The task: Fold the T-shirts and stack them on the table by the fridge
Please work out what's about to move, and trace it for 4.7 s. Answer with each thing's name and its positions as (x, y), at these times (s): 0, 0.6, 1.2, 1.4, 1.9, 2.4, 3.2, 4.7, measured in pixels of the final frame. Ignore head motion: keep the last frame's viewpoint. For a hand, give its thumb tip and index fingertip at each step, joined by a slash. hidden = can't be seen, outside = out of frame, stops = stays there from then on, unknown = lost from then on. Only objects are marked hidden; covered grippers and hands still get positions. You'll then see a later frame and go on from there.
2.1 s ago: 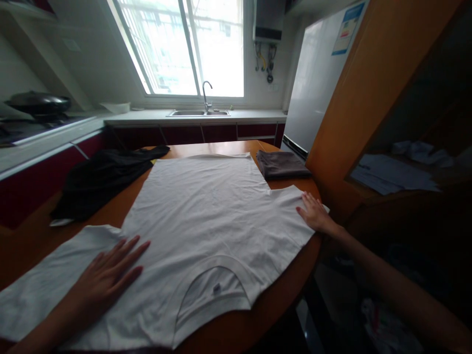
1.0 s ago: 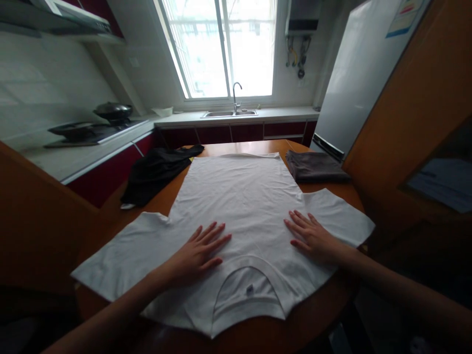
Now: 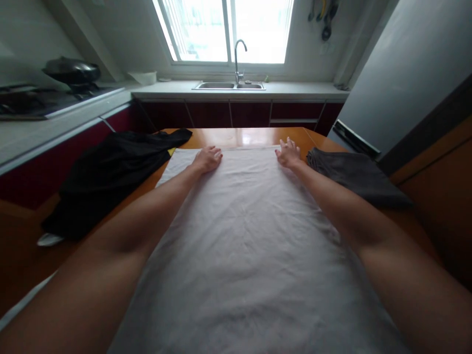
white T-shirt: (247, 218) (247, 218) (247, 218) (247, 218) (247, 218) (247, 218) (247, 218) (256, 229)
right hand: (274, 152)/(279, 145) (276, 153)/(284, 150) (252, 212)/(253, 193) (259, 239)/(255, 212) (259, 329)/(249, 281) (255, 327)/(246, 281) (124, 346)/(128, 298) (139, 333)/(138, 298)

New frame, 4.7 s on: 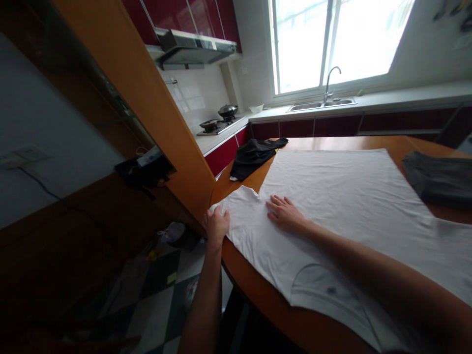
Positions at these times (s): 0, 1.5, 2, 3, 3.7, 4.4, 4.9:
left hand: (226, 212)/(220, 207) (273, 231)/(288, 221) (258, 185)/(261, 182) (263, 194)/(266, 187) (257, 190)/(260, 188) (258, 204)/(260, 200) (243, 247)/(246, 249)
right hand: (269, 214)/(266, 204) (278, 197)/(276, 192) (282, 194)/(279, 182) (291, 197)/(284, 189) (289, 213)/(290, 205) (291, 217)/(288, 208) (272, 214)/(268, 203)

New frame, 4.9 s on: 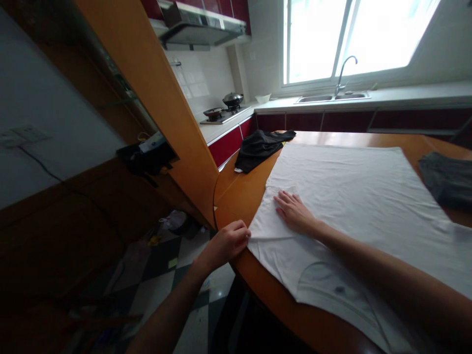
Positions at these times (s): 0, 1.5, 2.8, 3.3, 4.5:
left hand: (248, 239)/(251, 242) (275, 203)/(274, 190) (270, 186)/(275, 183) (275, 194)/(279, 184) (274, 215)/(278, 200)
right hand: (278, 208)/(274, 197) (281, 206)/(277, 196) (281, 206)/(277, 196) (280, 199)/(283, 188) (286, 199)/(288, 187)

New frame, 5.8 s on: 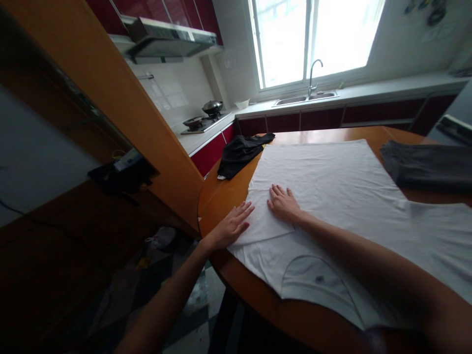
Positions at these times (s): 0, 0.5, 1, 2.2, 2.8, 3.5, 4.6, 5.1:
white T-shirt: (316, 191) (316, 191) (316, 191) (306, 185) (314, 181) stops
left hand: (252, 225)/(257, 209) (270, 241)/(277, 219) (285, 237)/(295, 214) (415, 224)/(413, 204) (416, 210)/(416, 200) (373, 207)/(390, 193) (360, 211)/(368, 192) (355, 210)/(362, 197)
right hand: (269, 200)/(270, 188) (269, 192)/(271, 180) (355, 187)/(351, 175) outside outside (424, 198)/(411, 198) (451, 293)/(439, 251) (464, 303)/(443, 257)

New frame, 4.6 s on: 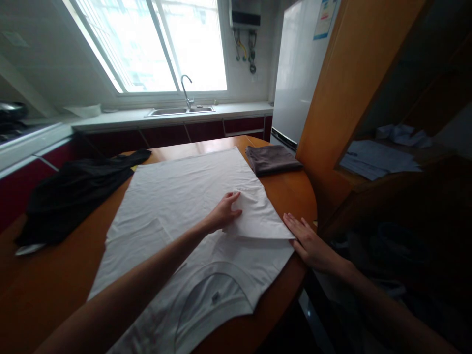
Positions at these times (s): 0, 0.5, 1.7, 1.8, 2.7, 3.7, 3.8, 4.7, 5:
left hand: (241, 212)/(243, 193) (238, 212)/(241, 198) (265, 190)/(269, 187) (268, 201)/(271, 192) (232, 224)/(232, 213) (255, 206)/(257, 193) (254, 205)/(256, 192) (153, 251)/(155, 235) (155, 253)/(158, 234)
right hand: (291, 240)/(281, 217) (296, 242)/(283, 221) (286, 250)/(279, 227) (283, 250)/(277, 226) (266, 207)/(262, 196) (261, 195)/(259, 183) (260, 194)/(259, 182) (253, 198)/(252, 187) (254, 200)/(255, 190)

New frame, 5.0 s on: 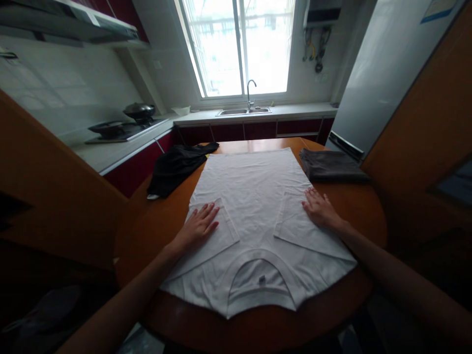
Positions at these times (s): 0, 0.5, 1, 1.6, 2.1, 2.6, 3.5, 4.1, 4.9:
left hand: (217, 222)/(220, 208) (217, 220)/(218, 207) (281, 255)/(290, 229) (284, 257)/(292, 232) unknown
right hand: (304, 202)/(305, 192) (301, 204)/(299, 193) (323, 185)/(306, 193) (345, 182)/(328, 179) (329, 190)/(313, 196) (355, 231)/(338, 243) (278, 257)/(270, 234) (313, 243)/(310, 223) (321, 240)/(317, 221)

